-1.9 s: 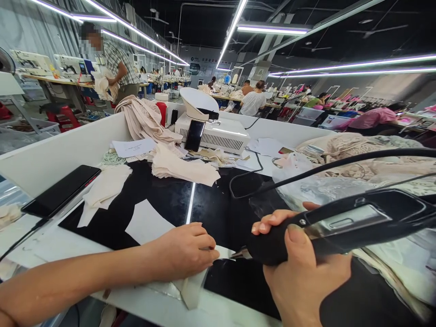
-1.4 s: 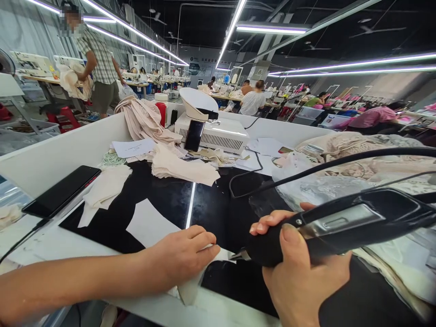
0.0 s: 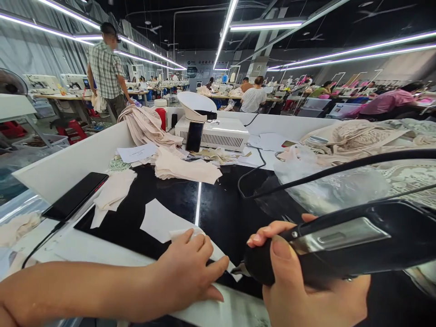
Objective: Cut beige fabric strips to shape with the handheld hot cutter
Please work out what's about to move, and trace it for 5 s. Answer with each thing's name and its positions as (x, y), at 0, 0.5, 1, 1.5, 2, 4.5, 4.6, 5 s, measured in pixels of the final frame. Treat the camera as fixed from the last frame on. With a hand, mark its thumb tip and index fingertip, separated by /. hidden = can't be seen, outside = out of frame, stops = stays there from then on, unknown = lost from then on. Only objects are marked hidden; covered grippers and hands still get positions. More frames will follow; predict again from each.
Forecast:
black handheld hot cutter: (341, 243) (328, 218) (305, 208) (292, 206) (291, 210) hidden hidden (359, 241)
beige fabric piece: (201, 242) (204, 244) (205, 246) (204, 244) (203, 246) (213, 243) (210, 245) (218, 241)
white paper pattern template: (162, 222) (160, 221) (161, 221) (163, 219) (163, 219) (165, 217) (160, 212) (161, 225)
left hand: (223, 299)/(221, 256) (220, 309)/(221, 257) (218, 311)/(220, 260) (214, 299)/(220, 258) (209, 290)/(216, 259) (212, 244)/(220, 227) (195, 230)/(209, 233) (206, 245)/(205, 236)
right hand: (267, 220)/(306, 222) (269, 204)/(293, 202) (257, 198)/(279, 195) (246, 196)/(272, 193) (243, 198)/(267, 194) unknown

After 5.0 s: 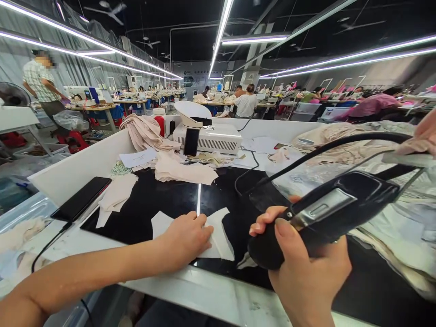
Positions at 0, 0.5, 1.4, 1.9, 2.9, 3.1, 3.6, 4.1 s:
black handheld hot cutter: (320, 218) (328, 211) (313, 218) (305, 219) (291, 202) (291, 200) (287, 202) (288, 202)
beige fabric piece: (217, 238) (216, 234) (215, 232) (214, 231) (218, 239) (219, 242) (220, 251) (214, 261)
white paper pattern template: (162, 225) (161, 238) (156, 240) (154, 241) (152, 244) (152, 245) (152, 246) hidden
left hand: (205, 242)/(204, 235) (215, 251)/(216, 259) (224, 263)/(228, 263) (225, 265)/(227, 263) (223, 268)/(232, 263) (226, 269)/(233, 264) (228, 278)/(222, 258) (215, 267)/(219, 253)
right hand: (270, 208)/(287, 202) (273, 200)/(298, 198) (266, 206)/(293, 199) (264, 208)/(290, 198) (254, 192)/(277, 186) (250, 191)/(274, 187) (249, 194)/(271, 189) (248, 194)/(268, 191)

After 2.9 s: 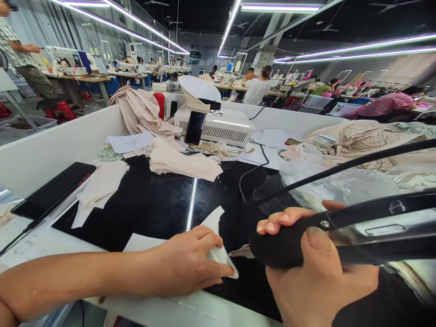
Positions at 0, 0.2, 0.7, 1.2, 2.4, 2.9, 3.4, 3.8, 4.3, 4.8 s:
black handheld hot cutter: (354, 236) (349, 230) (345, 240) (345, 241) (328, 223) (333, 230) (332, 228) (319, 215) (317, 205) (308, 194)
beige fabric piece: (217, 243) (218, 247) (219, 259) (211, 270) (214, 283) (212, 275) (217, 277) (217, 270) (220, 266) (218, 270)
left hand: (221, 278)/(230, 272) (224, 280)/(232, 273) (226, 293)/(219, 267) (212, 278)/(217, 260) (215, 270)/(213, 255) (205, 248)/(210, 242) (203, 272)/(212, 253) (206, 272)/(214, 254) (207, 270)/(216, 253) (206, 263)/(217, 247)
right hand: (290, 210)/(322, 203) (282, 208)/(314, 203) (285, 215)/(311, 207) (282, 216)/(307, 208) (276, 210)/(296, 202) (280, 213)/(296, 202) (276, 207)/(301, 201) (258, 197)/(288, 188) (254, 189)/(279, 182) (256, 183)/(281, 180)

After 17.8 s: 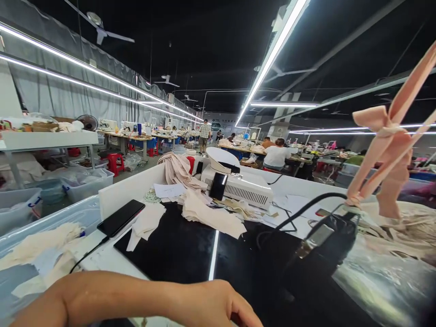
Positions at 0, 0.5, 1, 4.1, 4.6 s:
beige fabric piece: (191, 325) (199, 280) (206, 211) hidden hidden
beige fabric piece: hidden hidden hidden (196, 270) (231, 305)

